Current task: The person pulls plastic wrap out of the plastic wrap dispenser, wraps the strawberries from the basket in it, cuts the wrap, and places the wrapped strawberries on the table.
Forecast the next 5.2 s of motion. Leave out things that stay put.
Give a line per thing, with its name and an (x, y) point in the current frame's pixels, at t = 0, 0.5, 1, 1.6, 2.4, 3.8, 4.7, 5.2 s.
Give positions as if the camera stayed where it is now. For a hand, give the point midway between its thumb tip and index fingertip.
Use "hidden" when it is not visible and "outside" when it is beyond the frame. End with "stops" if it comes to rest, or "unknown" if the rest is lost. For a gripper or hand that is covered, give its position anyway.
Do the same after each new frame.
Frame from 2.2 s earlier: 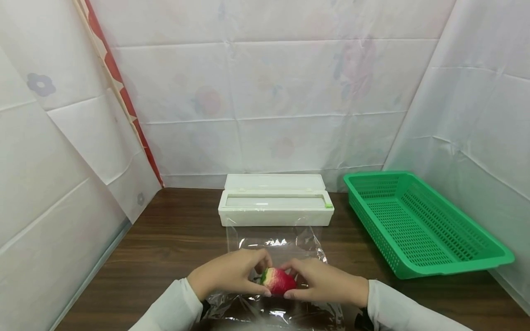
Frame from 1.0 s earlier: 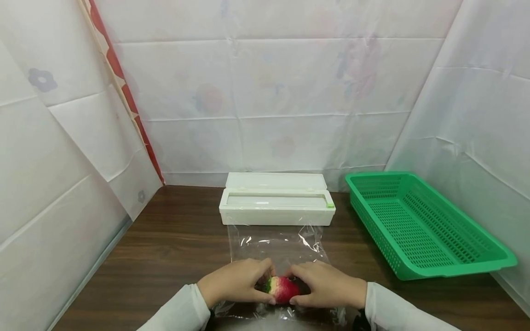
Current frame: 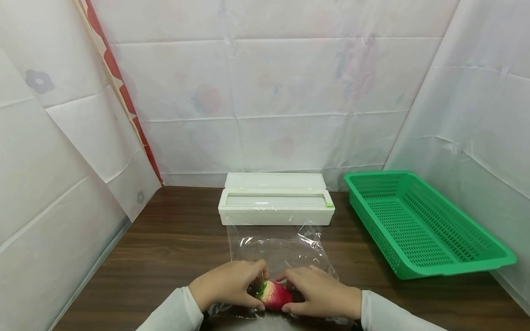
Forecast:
red strawberry: (275, 295) (275, 295) (276, 296) (276, 296) (276, 296) (278, 291) (279, 284) (279, 277)
clear plastic wrap sheet: (278, 271) (278, 271) (278, 271) (278, 275) (279, 272) (278, 264) (278, 256) (278, 252)
left hand: (259, 297) (260, 297) (252, 291) (234, 320) (236, 316) (250, 286) (252, 276) (254, 268)
right hand: (271, 297) (272, 298) (281, 295) (309, 326) (305, 323) (295, 298) (295, 282) (296, 273)

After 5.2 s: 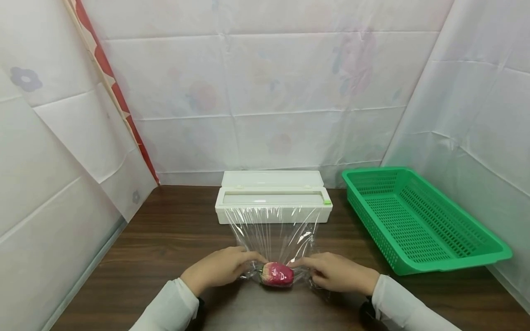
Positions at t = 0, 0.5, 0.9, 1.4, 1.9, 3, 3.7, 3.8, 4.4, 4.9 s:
red strawberry: (277, 275) (277, 280) (278, 277) (278, 267) (275, 263) (274, 249) (275, 241) (276, 239) (275, 234) (274, 232)
clear plastic wrap sheet: (275, 251) (279, 252) (278, 251) (277, 242) (275, 237) (274, 234) stops
left hand: (251, 267) (261, 264) (271, 280) (271, 267) (266, 262) (262, 244) (267, 242) (266, 240) (264, 233) (261, 229)
right hand: (294, 271) (292, 275) (294, 273) (286, 270) (269, 271) (267, 243) (272, 236) (271, 234) (265, 238) (265, 235)

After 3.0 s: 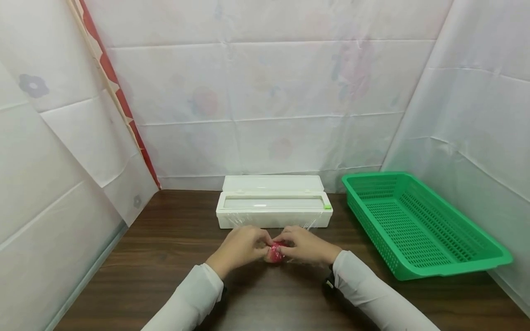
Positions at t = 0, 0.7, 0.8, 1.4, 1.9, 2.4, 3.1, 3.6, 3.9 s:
red strawberry: (275, 253) (276, 245) (276, 243) (276, 238) (275, 236) (275, 236) (276, 238) stops
left hand: (263, 248) (267, 246) (267, 244) (265, 237) (262, 233) (219, 202) stops
right hand: (267, 247) (272, 240) (272, 238) (266, 242) (265, 240) (265, 240) (266, 239) (267, 238) (279, 221)

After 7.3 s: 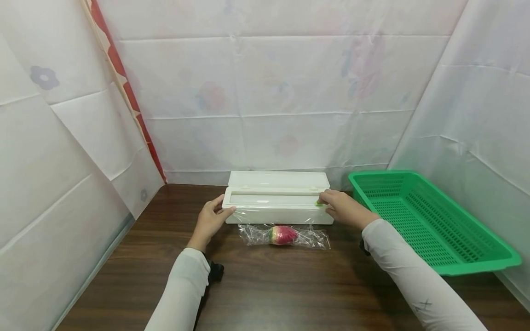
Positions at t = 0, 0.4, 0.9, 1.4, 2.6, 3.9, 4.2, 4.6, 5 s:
green sliding cutter tab: hidden (316, 204) (315, 204) (314, 204) (306, 204) (299, 203) (300, 204) (297, 205) (292, 204)

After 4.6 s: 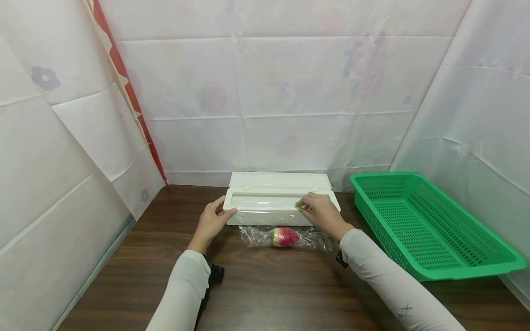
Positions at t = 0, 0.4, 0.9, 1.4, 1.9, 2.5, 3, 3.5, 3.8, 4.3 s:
green sliding cutter tab: (298, 206) (293, 206) (289, 206) (285, 205) (285, 205) (285, 206) (284, 205) (282, 205) (276, 205) (270, 206)
right hand: (291, 209) (289, 208) (287, 208) (285, 207) (281, 203) (278, 208) (277, 209) (276, 208) (274, 208) (271, 207)

